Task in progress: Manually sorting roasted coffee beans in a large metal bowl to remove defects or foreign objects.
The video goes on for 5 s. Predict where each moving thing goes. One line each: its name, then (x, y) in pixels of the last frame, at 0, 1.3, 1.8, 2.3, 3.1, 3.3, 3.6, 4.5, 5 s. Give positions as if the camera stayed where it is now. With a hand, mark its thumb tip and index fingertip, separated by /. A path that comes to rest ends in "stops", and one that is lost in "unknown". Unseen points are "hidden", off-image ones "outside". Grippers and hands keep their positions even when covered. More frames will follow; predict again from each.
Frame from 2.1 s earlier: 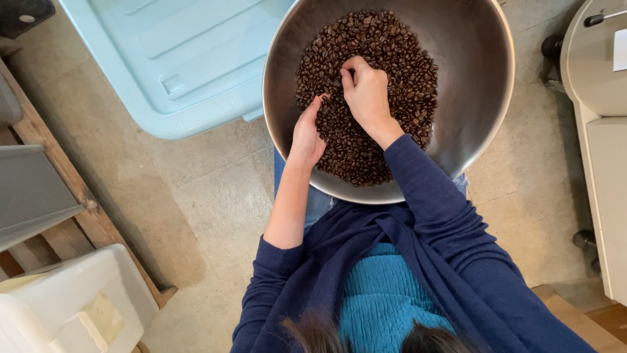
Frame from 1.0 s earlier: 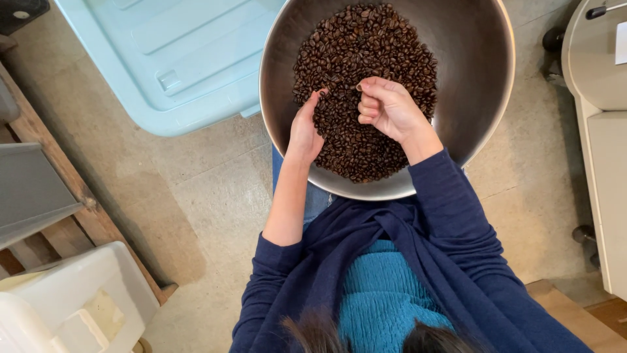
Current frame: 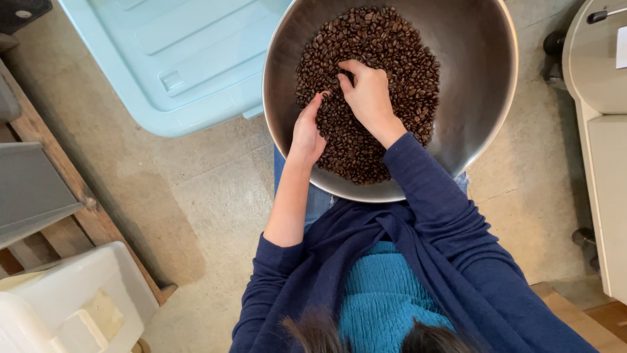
left hand: (317, 98)/(333, 92) (316, 99)/(325, 92) (317, 102)/(327, 94) (332, 120)/(328, 95) (207, 92)/(203, 78) (200, 89)/(202, 87) (199, 93)/(204, 91) (199, 94)/(204, 89) (204, 81)/(204, 78)
right hand: (345, 79)/(342, 65) outside (365, 24)/(366, 14) (365, 31)/(362, 29) (351, 80)/(348, 76) (359, 3)/(355, 5) unknown

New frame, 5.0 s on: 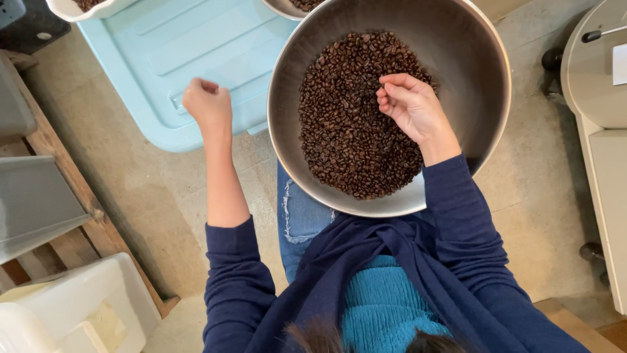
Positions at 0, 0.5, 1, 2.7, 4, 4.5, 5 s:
right hand: (388, 85)/(383, 78) (382, 91)/(376, 81) (369, 47)/(370, 34) (386, 38)/(381, 23) (339, 113)/(334, 106) (339, 109)/(334, 104) (355, 34)/(361, 17)

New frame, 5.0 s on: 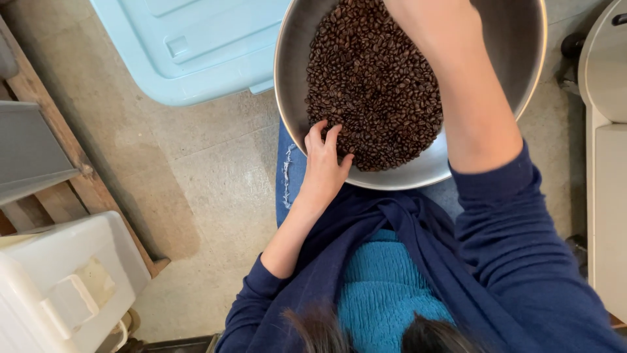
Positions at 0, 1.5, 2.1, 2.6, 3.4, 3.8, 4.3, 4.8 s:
roasted coffee bean: hidden hidden hidden hidden hidden hidden (376, 96) (373, 109)
left hand: (351, 155)/(340, 126) (355, 128)/(328, 87) stops
right hand: outside (367, 103)/(369, 100) (381, 87)/(379, 88) (391, 30)/(383, 34) (380, 101)/(378, 95) (365, 107)/(365, 99) (384, 92)/(370, 95) (380, 109)/(374, 110)

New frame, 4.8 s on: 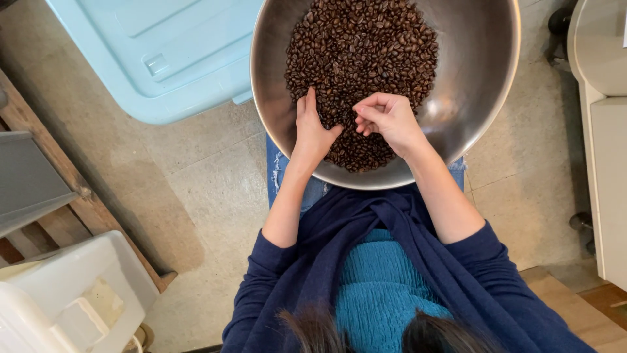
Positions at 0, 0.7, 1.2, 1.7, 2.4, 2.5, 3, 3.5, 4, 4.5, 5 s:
left hand: (339, 125)/(310, 88) (336, 126)/(309, 89) (337, 83)/(311, 77) (318, 69)/(333, 66) (318, 75)/(334, 68) stops
right hand: (361, 106)/(356, 109) (355, 6)/(344, 18) (408, 35)/(398, 30) (378, 54)/(373, 49) (361, 85)/(357, 67) (357, 88)/(355, 69) (359, 82)/(359, 75) (378, 74)/(373, 68) (386, 73)/(385, 72) (358, 66)/(348, 61) (338, 68)/(337, 58)

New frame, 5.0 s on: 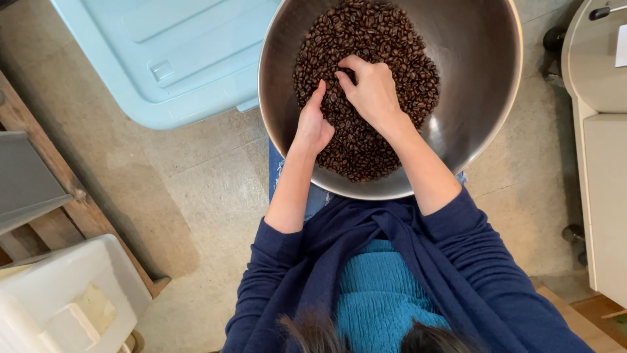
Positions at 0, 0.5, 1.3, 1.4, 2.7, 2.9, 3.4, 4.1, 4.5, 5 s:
right hand: (343, 76)/(342, 66) (365, 79)/(364, 78) (392, 90)/(392, 94) (392, 91)/(391, 95) (380, 109)/(373, 103) (374, 112)/(369, 106) (382, 102)/(371, 103) (394, 104)/(387, 103) (364, 119)/(356, 111) (368, 106)/(359, 97)

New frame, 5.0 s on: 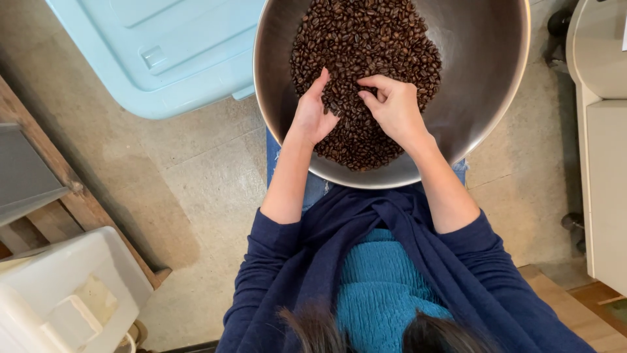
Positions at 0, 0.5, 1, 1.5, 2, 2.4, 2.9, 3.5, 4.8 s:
left hand: (325, 70)/(346, 66) (323, 73)/(339, 69) (324, 75)/(342, 70) (323, 76)/(338, 72) (324, 90)/(332, 78) (314, 92)/(308, 92) (325, 79)/(334, 81) (329, 74)/(326, 75) (332, 85)/(330, 82)
right hand: (369, 95)/(359, 85) (350, 100)/(338, 91) (360, 87)/(355, 87) (370, 87)/(363, 86) (410, 102)/(401, 94) (415, 95)/(399, 93) (380, 101)/(370, 95) (390, 96)/(382, 91) (360, 94)/(353, 85)

